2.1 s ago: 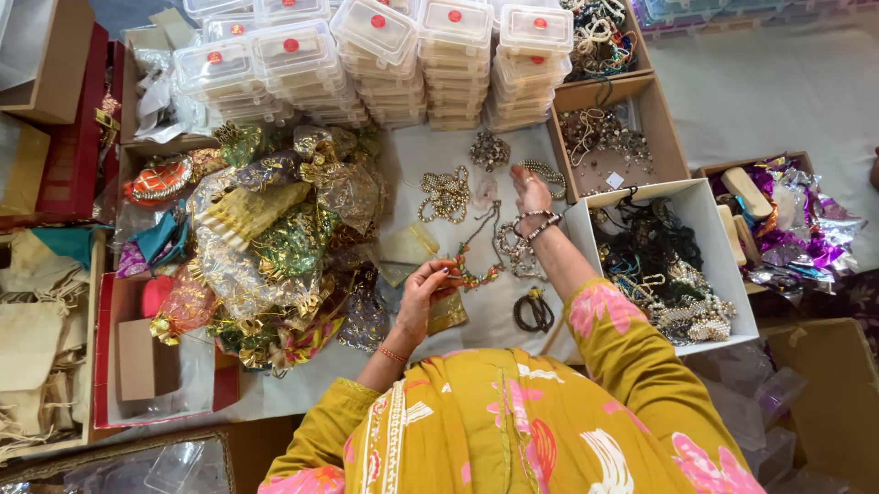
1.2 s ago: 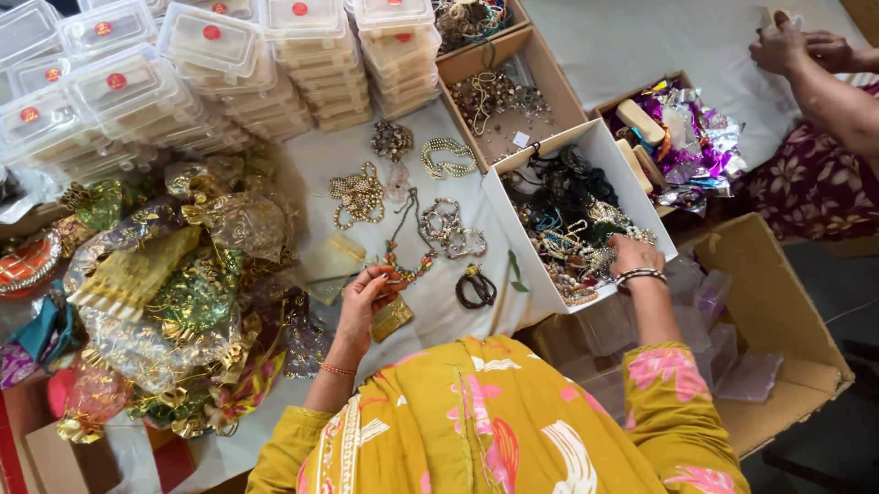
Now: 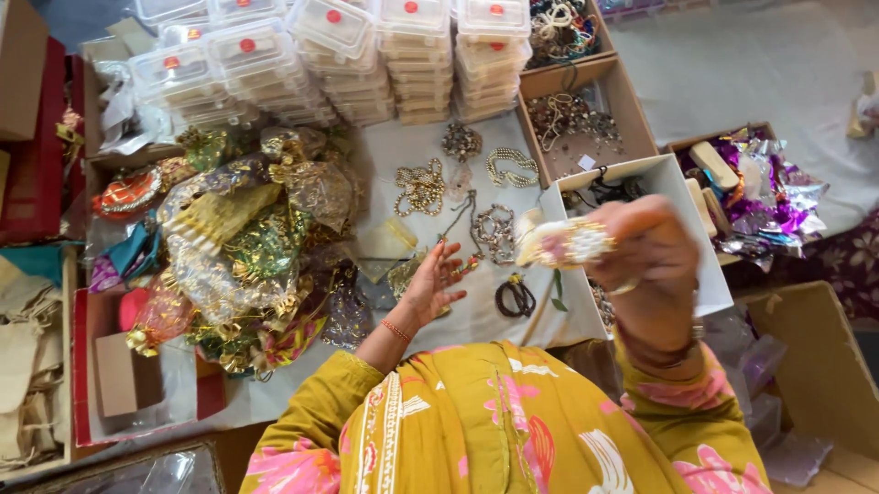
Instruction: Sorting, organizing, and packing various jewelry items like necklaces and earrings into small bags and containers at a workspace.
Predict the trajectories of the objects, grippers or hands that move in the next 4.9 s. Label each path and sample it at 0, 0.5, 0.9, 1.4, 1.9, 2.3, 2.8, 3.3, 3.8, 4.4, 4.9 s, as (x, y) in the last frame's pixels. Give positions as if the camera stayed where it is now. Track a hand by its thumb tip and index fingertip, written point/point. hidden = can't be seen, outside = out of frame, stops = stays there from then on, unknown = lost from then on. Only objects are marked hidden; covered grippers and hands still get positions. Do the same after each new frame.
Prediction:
white pearl and gold bead necklace: (570, 244) (421, 265) (442, 276) (455, 277) (465, 261) (460, 254) (427, 270) (419, 281) (445, 275) (446, 262) (408, 260)
left hand: (439, 246)/(460, 248) (408, 244)/(431, 244) (429, 247)/(444, 260) (471, 274)/(464, 296) (458, 265)/(447, 257) (433, 255)/(429, 234) (403, 248)/(434, 245) (411, 253)/(435, 253) (450, 265)/(455, 264) (410, 249)/(437, 244) (397, 233)/(418, 233)
right hand: (591, 260)/(612, 244) (444, 254)/(446, 243) (477, 241)/(451, 253) (452, 278)/(424, 288) (461, 250)/(435, 249) (461, 234)/(447, 237) (436, 284)/(416, 263) (444, 289)/(445, 290) (462, 247)/(433, 257) (459, 231)/(435, 235) (455, 263)/(450, 254)

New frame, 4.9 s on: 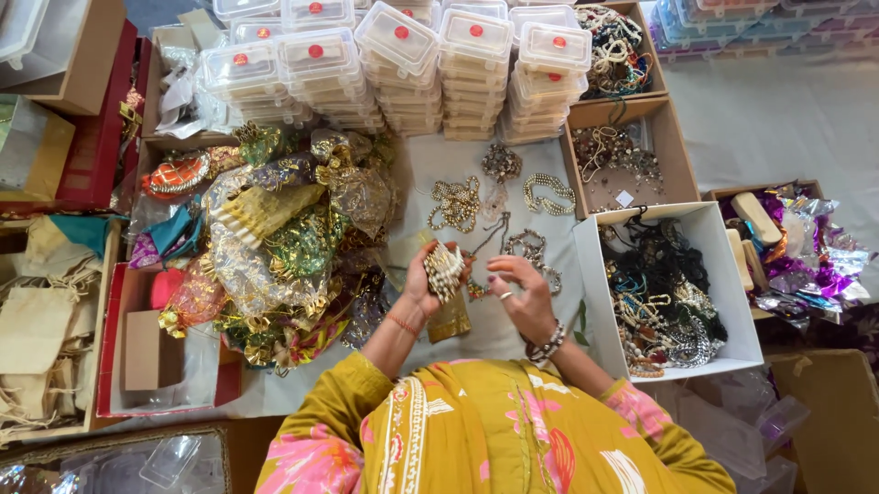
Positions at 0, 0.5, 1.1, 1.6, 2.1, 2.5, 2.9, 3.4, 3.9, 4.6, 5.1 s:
white pearl and gold bead necklace: (442, 270) (421, 168) stops
silver beaded necklace: (691, 344) (691, 344) (691, 344) (691, 344) (691, 344) (691, 344) (691, 344) (701, 324) (735, 271) (487, 297) (469, 290)
long cream bead necklace: (691, 298) (691, 298) (699, 292) (704, 289) (695, 304) (791, 276) (632, 275) stops
left hand: (434, 242)/(454, 245) (379, 163)/(413, 161) (399, 230)/(415, 230) (410, 249)/(425, 248) (414, 253)/(428, 252) (418, 251)/(432, 251) (417, 251)/(431, 251) (416, 252)/(431, 252) (448, 252)/(464, 253) (461, 267)/(493, 272) (450, 259)/(487, 262)
right hand: (493, 279)/(489, 270) (551, 291)/(548, 284) (658, 268)/(657, 265) (666, 306)/(674, 300) (727, 290)/(722, 286) (876, 263)/(868, 262) (736, 304)/(738, 300) (709, 309)/(711, 315) (798, 255)/(790, 248) (535, 255)/(532, 255) (489, 269)/(489, 257)

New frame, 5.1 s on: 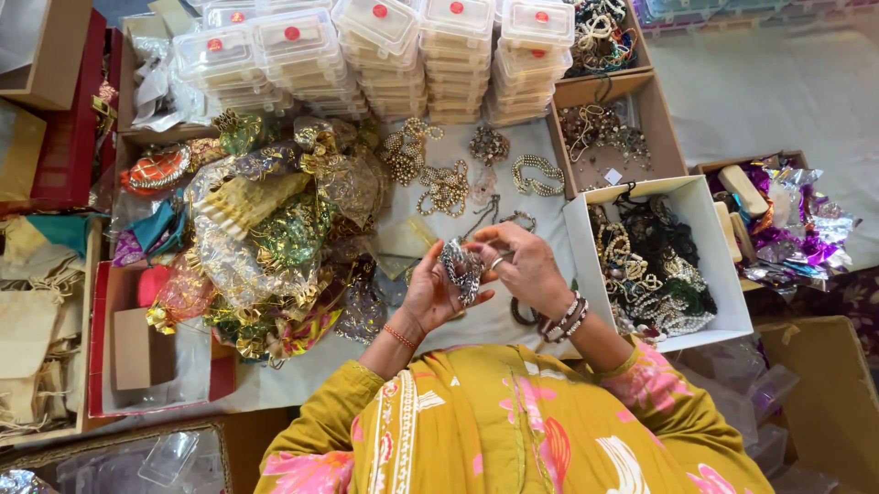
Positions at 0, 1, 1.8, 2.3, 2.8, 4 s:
silver beaded necklace: (461, 272) (501, 267) (484, 277) (458, 275) (481, 278) (469, 288)
left hand: (441, 241)/(479, 243) (490, 292)/(500, 308) (466, 282)/(481, 270) (440, 247)/(468, 249) (448, 249)/(471, 248) (463, 258)/(472, 245)
right hand: (481, 249)/(481, 237) (511, 248)/(505, 242) (489, 271)/(481, 258) (492, 243)/(482, 238) (494, 237)/(465, 252) (478, 248)/(458, 251)

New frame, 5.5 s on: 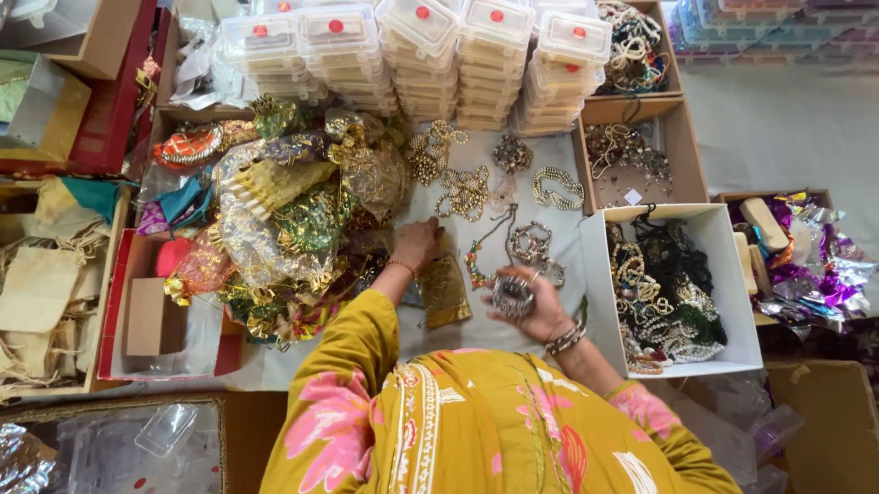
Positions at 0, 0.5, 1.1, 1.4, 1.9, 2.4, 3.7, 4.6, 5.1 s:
silver beaded necklace: (514, 296) (500, 277) (487, 284) (487, 284) (486, 284) (496, 279) (487, 295) (491, 281) (474, 279)
pale yellow sheer pouch: (439, 239) (438, 263) (462, 255) (462, 262) (468, 260) (422, 217) (412, 194) stops
gold patterned drawstring pouch: (444, 292) (444, 292) (444, 292) (444, 292) (444, 292) (444, 292) (455, 271) (440, 260) (427, 260)
left hand: (444, 228)/(439, 219) (434, 250)/(436, 237) (463, 257)/(455, 236) (451, 260)/(442, 255) (455, 271)/(463, 249) (414, 236)/(417, 217) (458, 266)/(458, 270) (462, 281)/(454, 270) (455, 283)/(463, 263)
right hand: (521, 267)/(499, 272) (500, 266)/(493, 252) (472, 259)/(468, 259) (481, 260)/(476, 257) (476, 263)/(475, 261) (495, 268)/(488, 258) (482, 271)/(478, 270) (490, 266)/(481, 255) (469, 280)/(467, 257)

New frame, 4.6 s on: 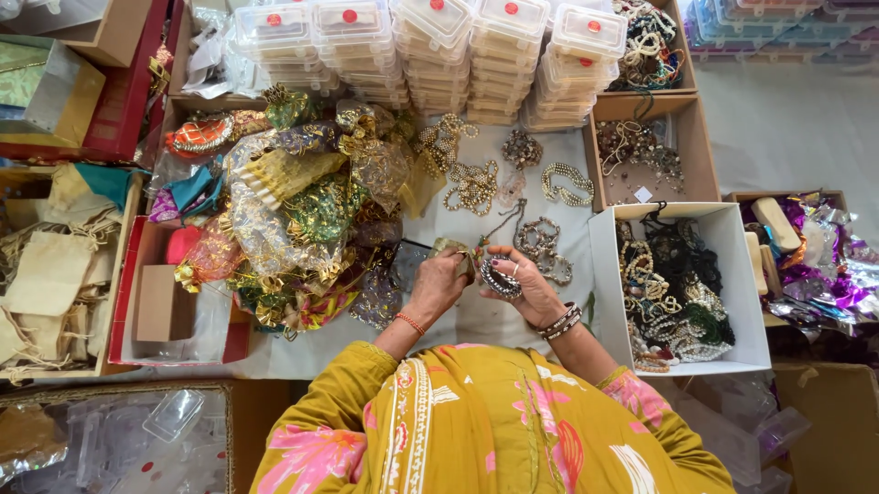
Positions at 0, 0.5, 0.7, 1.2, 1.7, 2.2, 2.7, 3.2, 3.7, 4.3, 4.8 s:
silver beaded necklace: (500, 277) (482, 275) (481, 279) (483, 281) (483, 280) (497, 274) (477, 274) (480, 271) (477, 266) (480, 276) (472, 272)
gold patterned drawstring pouch: (455, 254) (443, 254) (447, 254) (461, 255) (462, 256) (481, 260) (475, 258) (480, 259) (475, 256) (476, 272) (470, 266)
left hand: (470, 276)/(462, 265) (463, 278)/(471, 258) (461, 281)/(473, 259) (463, 281)/(475, 257) (464, 284)/(475, 257) (484, 289)/(494, 266) (467, 281)/(472, 254) (474, 281)/(478, 253) (472, 275)/(473, 246) (475, 281)/(480, 260) (467, 271)/(473, 251)
right hand: (500, 262)/(490, 251) (477, 276)/(475, 252) (474, 279)/(476, 263) (480, 277)/(485, 265) (476, 284)/(477, 270) (490, 272)/(506, 245) (490, 280)/(488, 254) (492, 272)/(494, 256) (487, 284)/(485, 277) (482, 273)/(486, 264) (477, 271)/(483, 263)

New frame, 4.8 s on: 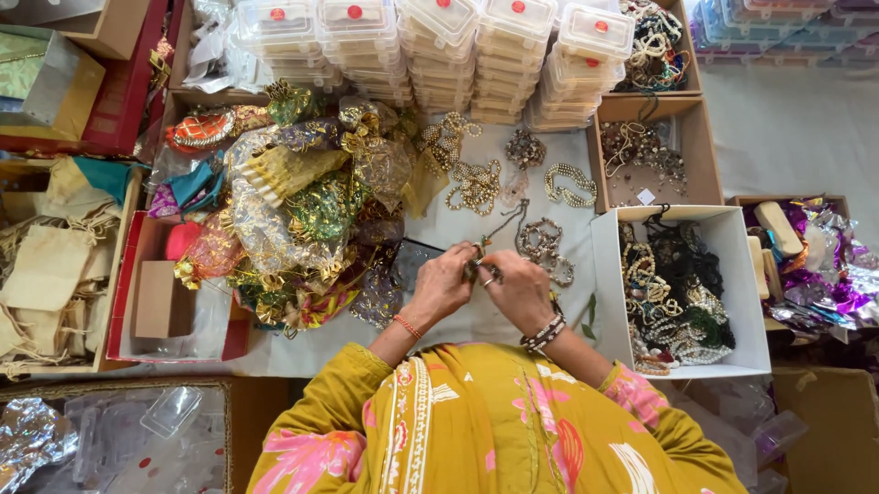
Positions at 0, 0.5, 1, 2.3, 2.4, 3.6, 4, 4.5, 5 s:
gold patterned drawstring pouch: (477, 266) (476, 267) (482, 270) (476, 271) (476, 274) (490, 260) (489, 265) (470, 265) (456, 255)
left hand: (470, 271)/(476, 250) (475, 276)/(479, 252) (477, 285)/(484, 264) (473, 281)/(478, 255) (474, 285)/(481, 258) (491, 274)/(489, 242) (486, 269)/(489, 252) (486, 273)/(488, 262) (438, 232)/(451, 230)
right hand: (481, 271)/(487, 263) (485, 271)/(489, 261) (483, 268)/(495, 255) (494, 279)/(482, 262) (492, 284)/(486, 270) (496, 253)/(493, 243) (496, 256)/(496, 250) (515, 239)/(511, 235) (512, 238)/(510, 225)

